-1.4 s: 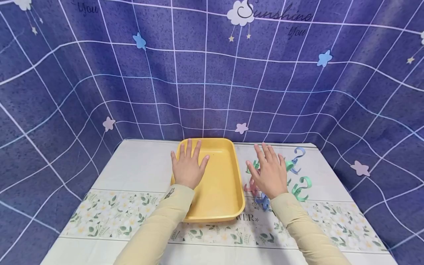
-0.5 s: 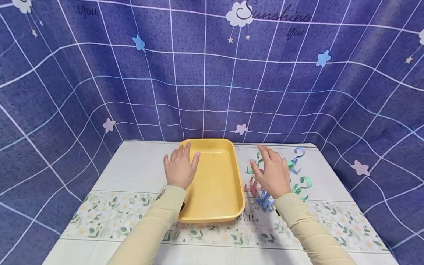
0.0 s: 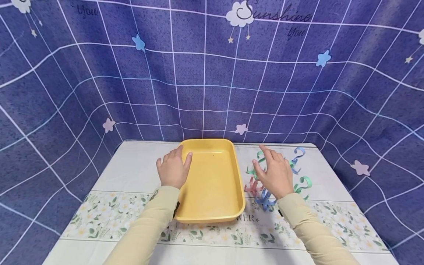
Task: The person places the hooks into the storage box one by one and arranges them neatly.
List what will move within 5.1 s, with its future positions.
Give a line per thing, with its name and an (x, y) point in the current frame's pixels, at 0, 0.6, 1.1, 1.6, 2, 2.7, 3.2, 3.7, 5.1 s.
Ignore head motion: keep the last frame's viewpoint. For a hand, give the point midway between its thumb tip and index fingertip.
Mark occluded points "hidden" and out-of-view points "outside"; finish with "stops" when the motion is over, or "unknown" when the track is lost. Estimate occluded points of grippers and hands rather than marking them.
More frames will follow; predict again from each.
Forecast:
left hand: (182, 150) (175, 153) (170, 157) (166, 162) (164, 169) (164, 179) (167, 182) (168, 183) (170, 185)
right hand: (253, 152) (257, 154) (262, 156) (266, 156) (271, 158) (280, 159) (286, 159) (291, 161) (305, 173)

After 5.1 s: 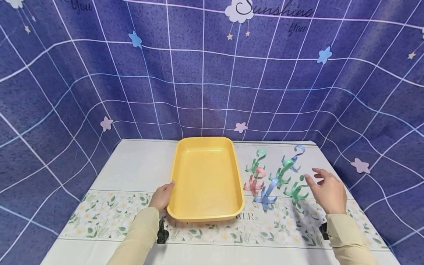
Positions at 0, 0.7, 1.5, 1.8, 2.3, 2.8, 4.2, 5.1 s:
green plastic multi-prong hook: (297, 190) (297, 189) (298, 190) (298, 189) (300, 183) (303, 177) (286, 156) (265, 150)
right hand: (305, 172) (302, 178) (302, 178) (303, 177) (305, 170) (309, 161) (292, 140) (271, 134)

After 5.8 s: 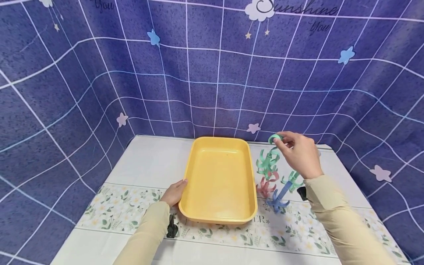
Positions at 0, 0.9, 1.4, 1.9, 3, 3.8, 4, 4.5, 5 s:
green plastic multi-prong hook: (269, 155) (247, 158) (235, 161) (225, 164) (208, 166) (205, 168) stops
right hand: (271, 137) (244, 142) (232, 146) (221, 151) (202, 154) (199, 156) stops

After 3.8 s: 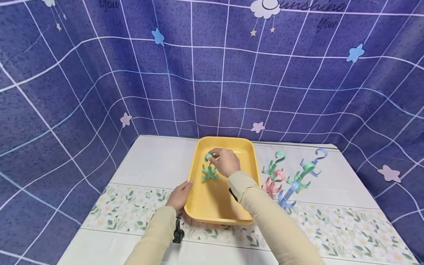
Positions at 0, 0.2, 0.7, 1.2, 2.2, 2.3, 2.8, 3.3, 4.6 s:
right hand: (203, 156) (203, 156) (202, 156) (202, 156) (207, 155) (208, 154) (211, 152) (215, 150) (236, 145)

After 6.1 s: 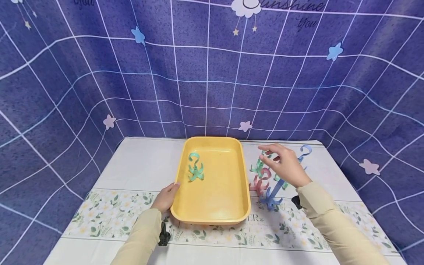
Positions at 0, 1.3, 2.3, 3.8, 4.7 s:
blue plastic multi-prong hook: (272, 195) (272, 195) (272, 196) (269, 202) (263, 190)
right hand: (255, 152) (276, 175) (274, 186) (270, 185) (263, 172)

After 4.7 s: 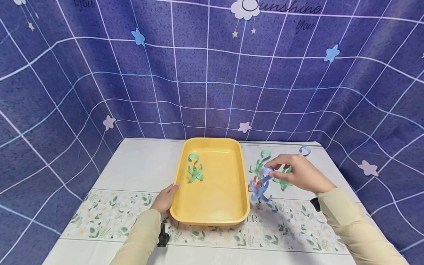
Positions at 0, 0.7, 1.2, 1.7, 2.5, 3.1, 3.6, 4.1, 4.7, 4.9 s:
blue plastic multi-prong hook: (262, 185) (255, 177) (246, 172) (239, 169) (231, 167) (225, 167) (215, 168) (214, 169) stops
right hand: (262, 171) (256, 162) (247, 158) (238, 155) (230, 153) (222, 155) (213, 156) (210, 156) stops

